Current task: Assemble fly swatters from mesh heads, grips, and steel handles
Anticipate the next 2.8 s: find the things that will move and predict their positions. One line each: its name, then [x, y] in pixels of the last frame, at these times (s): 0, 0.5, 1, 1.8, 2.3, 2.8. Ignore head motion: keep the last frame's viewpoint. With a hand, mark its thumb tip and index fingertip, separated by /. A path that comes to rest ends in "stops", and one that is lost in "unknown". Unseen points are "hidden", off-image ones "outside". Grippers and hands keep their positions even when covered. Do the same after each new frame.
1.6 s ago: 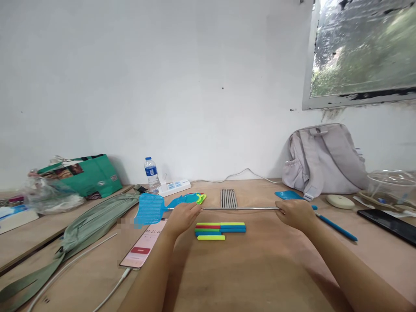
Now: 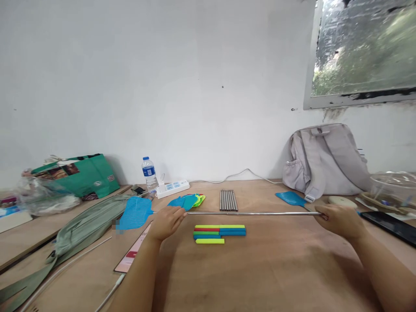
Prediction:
blue telescopic fly swatter: [237, 213] [237, 207] [236, 205] [235, 212] [237, 210] [222, 210]
left hand: [186, 215]/[184, 217] [180, 204]/[182, 198] [166, 201]/[150, 194] [145, 203]/[149, 200] [161, 200]/[152, 193] [145, 206]/[144, 201]
right hand: [316, 214]/[325, 219] [308, 211]/[314, 215] [314, 207]/[322, 212] [320, 207]/[330, 211] [338, 207]/[345, 213] [319, 206]/[319, 206]

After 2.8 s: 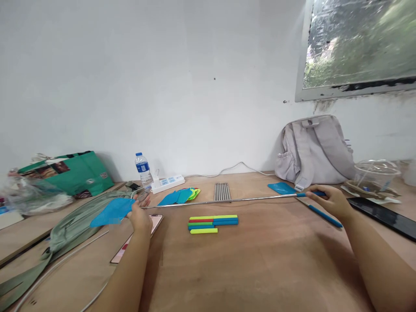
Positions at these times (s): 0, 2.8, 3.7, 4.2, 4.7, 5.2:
blue telescopic fly swatter: [214, 202] [226, 199] [224, 201] [222, 210] [224, 219] [222, 222]
right hand: [305, 194]/[305, 194] [330, 189]/[326, 197] [302, 198]/[297, 206] [277, 214]/[267, 221] [262, 237]/[251, 247] [247, 263]/[246, 266]

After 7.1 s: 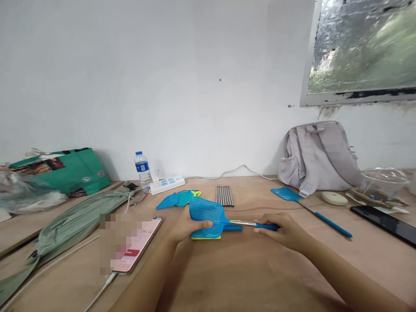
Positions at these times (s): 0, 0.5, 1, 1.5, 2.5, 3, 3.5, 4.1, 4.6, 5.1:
blue telescopic fly swatter: [237, 224] [252, 200] [305, 207] stops
steel telescopic handle: [231, 196] [231, 196] [231, 196] [231, 196] [233, 196] [259, 201] [268, 220] [271, 217] [273, 217] [267, 221]
blue handle grip: [233, 230] [233, 230] [233, 230] [233, 230] [233, 230] [233, 230] [232, 229] [234, 226] [237, 222] [242, 227]
left hand: [212, 225]/[207, 207] [188, 200]/[192, 198] [190, 214]/[197, 209] [218, 222]/[222, 220] [227, 233]/[233, 228] [227, 232]/[233, 228] [228, 232]/[233, 229] [231, 229]/[235, 224] [230, 225]/[235, 219] [235, 231]/[242, 224]
right hand: [257, 232]/[258, 230] [271, 208]/[267, 204] [318, 208]/[318, 212] [252, 220]/[243, 217] [237, 208]/[237, 208] [259, 201]/[256, 205] [252, 219]/[250, 227] [259, 214]/[255, 219] [265, 213]/[260, 216] [256, 217]/[248, 220]

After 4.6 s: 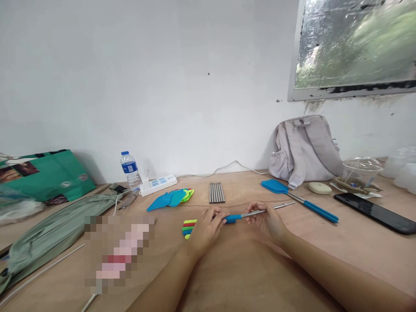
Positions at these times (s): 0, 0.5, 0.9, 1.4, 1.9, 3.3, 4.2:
steel telescopic handle: [265, 211] [259, 215] [257, 220] [258, 220] [246, 214] [248, 230] [248, 217]
blue handle grip: [230, 218] [235, 223] [235, 225] [236, 225] [222, 219] [231, 233] [229, 212]
left hand: [224, 221]/[228, 215] [229, 227]/[235, 220] [233, 228]/[237, 224] [234, 230]/[238, 223] [218, 224]/[221, 217] [232, 236]/[234, 233] [177, 203]/[180, 196]
right hand: [257, 207]/[252, 210] [249, 212]/[241, 215] [244, 214]/[233, 224] [241, 212]/[233, 229] [249, 215]/[249, 215] [251, 233]/[252, 238] [246, 219]/[249, 226]

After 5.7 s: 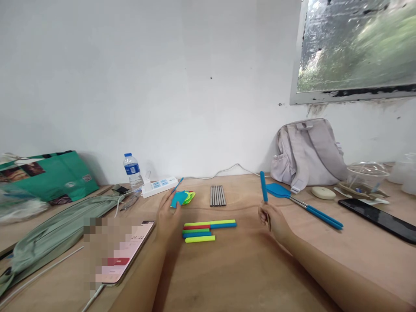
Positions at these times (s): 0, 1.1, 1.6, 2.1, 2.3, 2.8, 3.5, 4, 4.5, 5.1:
steel telescopic handle: [266, 211] [255, 204] [256, 205] [257, 206] [256, 206] [249, 212] [246, 216] [245, 218] [242, 220] [228, 212]
blue handle grip: [264, 187] [287, 204] [285, 203] [285, 202] [285, 203] [279, 205] [277, 212] [275, 218] [274, 223] [251, 211]
blue mesh swatter head: [174, 189] [219, 213] [221, 215] [221, 216] [221, 216] [210, 224] [207, 222] [206, 218] [197, 218] [187, 215]
left hand: [178, 202]/[178, 190] [211, 212]/[206, 199] [212, 213]/[207, 200] [212, 214]/[208, 201] [212, 214]/[209, 201] [211, 212]/[203, 198] [211, 212]/[197, 193] [210, 211]/[195, 193] [225, 221]/[228, 220] [213, 216]/[219, 213]
right hand: [259, 203]/[265, 215] [262, 200]/[260, 202] [262, 200]/[258, 202] [261, 201]/[259, 203] [261, 201]/[259, 203] [253, 210]/[255, 209] [248, 214]/[254, 218] [246, 217]/[252, 220] [248, 212]/[247, 217] [246, 222]/[240, 210]

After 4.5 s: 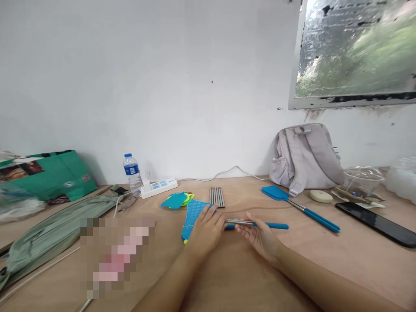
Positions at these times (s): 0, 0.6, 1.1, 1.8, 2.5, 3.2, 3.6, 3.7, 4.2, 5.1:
steel telescopic handle: [241, 222] [227, 214] [236, 220] [230, 217] [217, 208] [196, 217] [191, 212] [191, 212] [197, 210] [204, 205]
blue handle grip: [272, 225] [250, 213] [276, 226] [280, 224] [291, 207] [285, 218] [285, 210] [286, 209] [302, 204] [288, 209]
blue mesh swatter head: [197, 219] [187, 216] [199, 214] [173, 210] [134, 210] [111, 220] [97, 216] [95, 218] [74, 219] [95, 203]
left hand: [224, 223]/[227, 221] [213, 218]/[218, 214] [221, 222]/[228, 219] [218, 219]/[226, 210] [185, 210]/[193, 209] [220, 221]/[224, 215] [209, 216]/[210, 212] [207, 215]/[206, 212] [190, 213]/[186, 212] [165, 202]/[163, 196]
right hand: [247, 213]/[246, 219] [245, 224]/[239, 212] [243, 224]/[247, 229] [248, 222]/[251, 228] [261, 210]/[265, 214] [254, 219]/[257, 224] [255, 213]/[257, 218] [256, 212]/[259, 216] [269, 206]/[273, 210] [277, 208]/[282, 212]

